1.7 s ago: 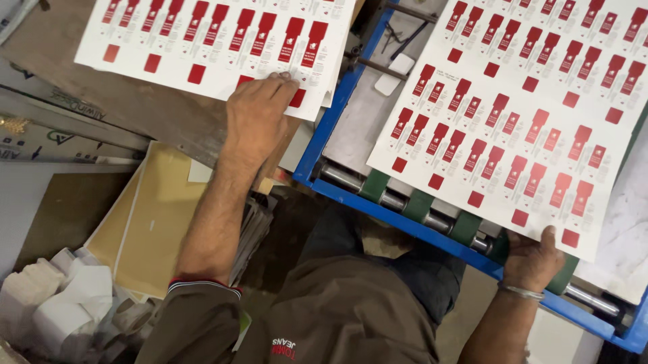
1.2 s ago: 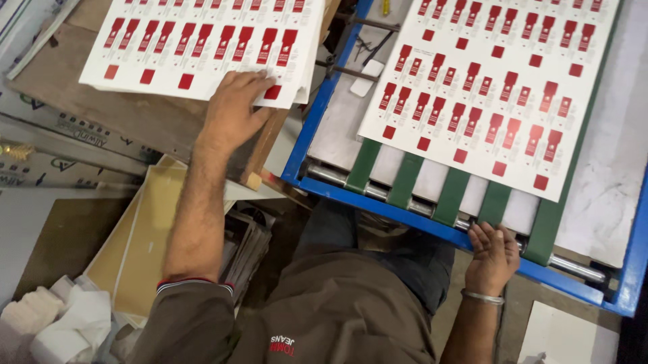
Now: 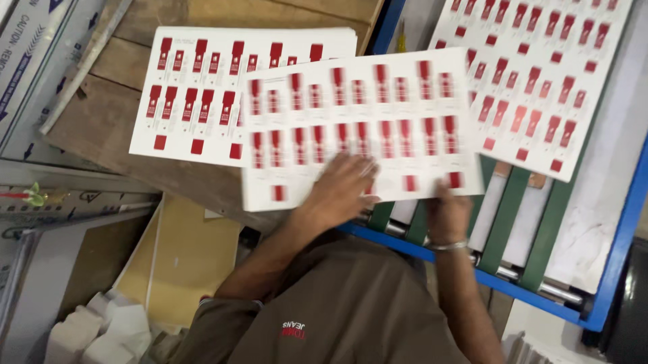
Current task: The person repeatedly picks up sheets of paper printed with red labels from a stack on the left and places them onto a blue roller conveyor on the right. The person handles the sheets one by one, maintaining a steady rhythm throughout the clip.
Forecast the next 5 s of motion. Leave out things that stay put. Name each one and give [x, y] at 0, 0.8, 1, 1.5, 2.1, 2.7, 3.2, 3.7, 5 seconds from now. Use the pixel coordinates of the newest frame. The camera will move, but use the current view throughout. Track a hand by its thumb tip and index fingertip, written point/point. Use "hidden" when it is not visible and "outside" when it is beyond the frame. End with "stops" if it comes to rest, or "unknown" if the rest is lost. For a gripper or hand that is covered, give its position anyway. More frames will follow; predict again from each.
white sheet with red labels: [359, 129] [465, 154] [466, 145] [493, 64] [493, 64] [493, 64] [493, 64] [493, 64] hidden
white sheet with red labels: [218, 93] [218, 93] [218, 93] [250, 95] [421, 128] [469, 160] [468, 147] [495, 48] [495, 48]
white sheet with red labels: hidden hidden hidden hidden [249, 94] [249, 94] [249, 94] [332, 108] [469, 128]
left hand: [375, 203]/[373, 168] [288, 168]/[287, 151] [290, 170]/[289, 153] [275, 170]/[281, 149] [336, 181]/[320, 145] [294, 166]/[291, 152] [292, 175]/[293, 155] [374, 187]/[377, 166] [297, 169]/[297, 153]
right hand: [439, 186]/[452, 166] [510, 220]/[518, 219] [514, 208]/[519, 200] [496, 208]/[492, 206] [475, 189]/[483, 182] [505, 222]/[515, 214] [497, 210]/[488, 204] [400, 192]/[392, 174] [506, 219]/[508, 210]

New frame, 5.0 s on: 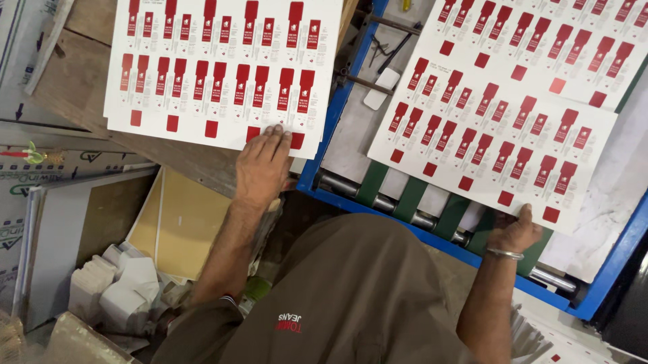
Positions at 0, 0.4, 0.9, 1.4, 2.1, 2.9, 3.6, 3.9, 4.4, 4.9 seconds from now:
white sheet with red labels: [491, 140] [542, 27] [542, 27] [542, 27] [542, 27] [542, 27] [542, 27] [542, 27] [542, 27] hidden
white sheet with red labels: [221, 66] [221, 67] [315, 89] [509, 125] [493, 141] [600, 19] stops
white sheet with red labels: hidden hidden [220, 68] [220, 68] [220, 68] [220, 68] [353, 118] [515, 152] [509, 157] [571, 3]
white sheet with red labels: hidden hidden hidden hidden hidden hidden [186, 73] [186, 73] [186, 73] [210, 66]
left hand: [289, 151]/[288, 134] [281, 153]/[282, 134] [397, 189]/[393, 165] [295, 144]/[289, 119] [285, 148]/[287, 129] [283, 157]/[281, 130] [370, 186]/[369, 156] [297, 152]/[285, 121] [286, 151]/[287, 129] [271, 144]/[272, 121]
right hand: [528, 205]/[532, 195] [511, 204]/[505, 199] [400, 166]/[394, 149] [562, 198]/[568, 200] [546, 210]/[552, 201] [490, 200]/[485, 195] [441, 164]/[450, 141] [535, 205]/[558, 201] [532, 200]/[556, 192] [523, 195]/[521, 192]

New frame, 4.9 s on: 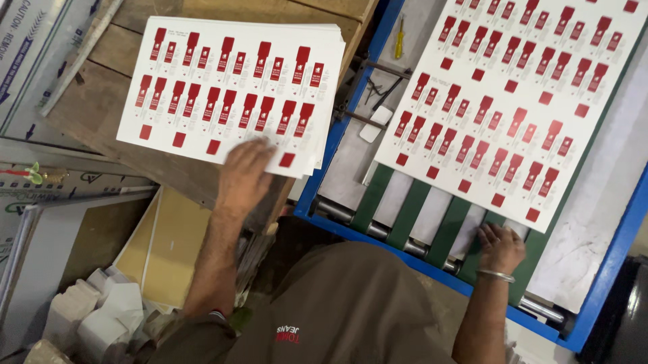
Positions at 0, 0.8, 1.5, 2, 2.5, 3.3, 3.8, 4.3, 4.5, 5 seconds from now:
white sheet with red labels: [229, 96] [457, 138] [475, 169] [474, 144] [513, 56] stops
white sheet with red labels: hidden [231, 94] [231, 94] [231, 94] [228, 97] [455, 128] [478, 160] [473, 139] outside outside
white sheet with red labels: hidden hidden hidden hidden hidden [230, 96] [230, 96] [230, 96] [234, 95] [344, 127]
left hand: [272, 168]/[275, 147] [311, 182]/[299, 151] [287, 174]/[288, 154] [287, 174]/[285, 149] [279, 175]/[281, 153] [301, 177]/[291, 147] [282, 168]/[285, 152] [282, 179]/[285, 157] [260, 165]/[266, 145] [363, 203]/[357, 173]
right hand: [508, 221]/[507, 219] [508, 213]/[522, 203] [520, 233]/[529, 222] [509, 211]/[508, 202] [478, 205]/[476, 201] [509, 203]/[528, 191] [526, 231]/[537, 223] [531, 214]/[521, 212] [498, 215]/[497, 214] [425, 181]/[426, 166]

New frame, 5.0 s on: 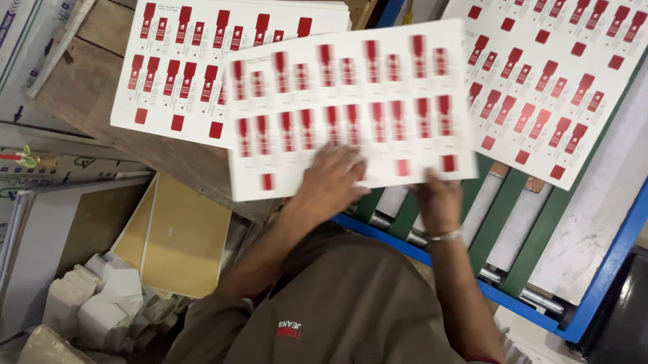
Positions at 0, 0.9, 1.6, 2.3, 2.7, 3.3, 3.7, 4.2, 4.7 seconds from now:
white sheet with red labels: [349, 111] [488, 153] [571, 15] [571, 15] [571, 15] [571, 15] [571, 15] [571, 15] hidden
white sheet with red labels: [192, 73] [192, 73] [191, 68] [270, 117] [444, 86] [533, 122] [520, 125] [529, 100] [587, 4]
white sheet with red labels: hidden hidden hidden [244, 86] [244, 86] [244, 86] [244, 86] [245, 81] [374, 84]
left hand: [366, 191]/[361, 160] [289, 157]/[288, 139] [283, 158]/[287, 136] [371, 194]/[371, 165] [322, 188]/[311, 152] [299, 158]/[304, 136] [293, 158]/[298, 142] [275, 160]/[283, 138] [410, 177]/[411, 148]
right hand: [430, 169]/[431, 153] [523, 219]/[533, 211] [511, 223]/[502, 216] [380, 177]/[379, 159] [503, 165]/[527, 146] [560, 193]/[567, 194] [541, 189]/[555, 179] [541, 175]/[531, 178] [419, 154]/[413, 140]

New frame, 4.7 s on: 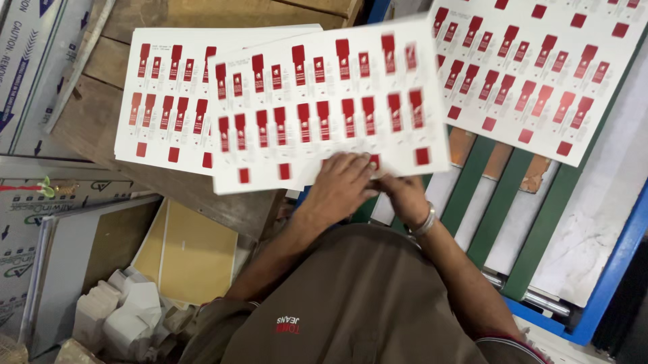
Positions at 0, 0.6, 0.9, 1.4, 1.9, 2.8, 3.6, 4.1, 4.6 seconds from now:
white sheet with red labels: [326, 106] [490, 138] [474, 130] [470, 108] [403, 53] [403, 53] [403, 53] hidden hidden
white sheet with red labels: [177, 99] [177, 99] [195, 103] [190, 110] [178, 114] [478, 126] [481, 109] [454, 70] [454, 70]
white sheet with red labels: hidden hidden hidden hidden hidden [210, 101] [216, 104] [284, 118] [423, 117]
left hand: [372, 195]/[369, 166] [268, 179]/[264, 155] [274, 182]/[278, 163] [270, 189]/[270, 160] [260, 184]/[265, 160] [273, 175]/[273, 159] [279, 179]/[275, 161] [364, 192]/[362, 169] [286, 177]/[276, 149]
right hand: [382, 170]/[377, 155] [513, 202]/[517, 191] [507, 193]/[510, 182] [512, 167]/[522, 156] [471, 164]/[464, 159] [548, 193]/[563, 190] [528, 177]/[524, 166] [377, 190]/[373, 164] [527, 192]/[552, 186]

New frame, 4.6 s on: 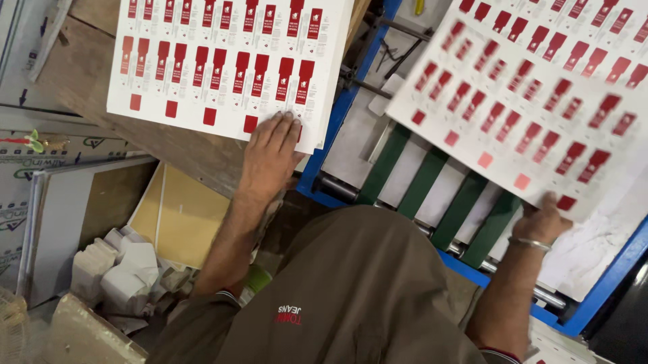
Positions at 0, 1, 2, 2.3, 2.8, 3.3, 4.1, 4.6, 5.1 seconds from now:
white sheet with red labels: [518, 116] [613, 51] [613, 51] [613, 51] [613, 51] hidden hidden hidden hidden
white sheet with red labels: [225, 56] [229, 65] [487, 95] [533, 146] [524, 123] [548, 30] stops
white sheet with red labels: hidden hidden [234, 48] [234, 48] [234, 48] [235, 52] [520, 122] [507, 136] [509, 112]
white sheet with red labels: hidden hidden hidden hidden hidden hidden [223, 52] [223, 52] [225, 67]
left hand: [303, 155]/[296, 123] [275, 154]/[280, 133] [304, 134]/[306, 109] [308, 135]/[305, 109] [307, 134]/[302, 109] [295, 135]/[302, 110] [298, 146]/[296, 120] [291, 153]/[292, 127] [271, 155]/[275, 131]
right hand: [550, 192]/[576, 188] [552, 197]/[552, 203] [528, 173]/[552, 160] [559, 222]/[571, 229] [558, 191]/[573, 180] [528, 190]/[520, 184] [565, 201]/[581, 193] [554, 206]/[565, 204] [548, 210]/[542, 211]

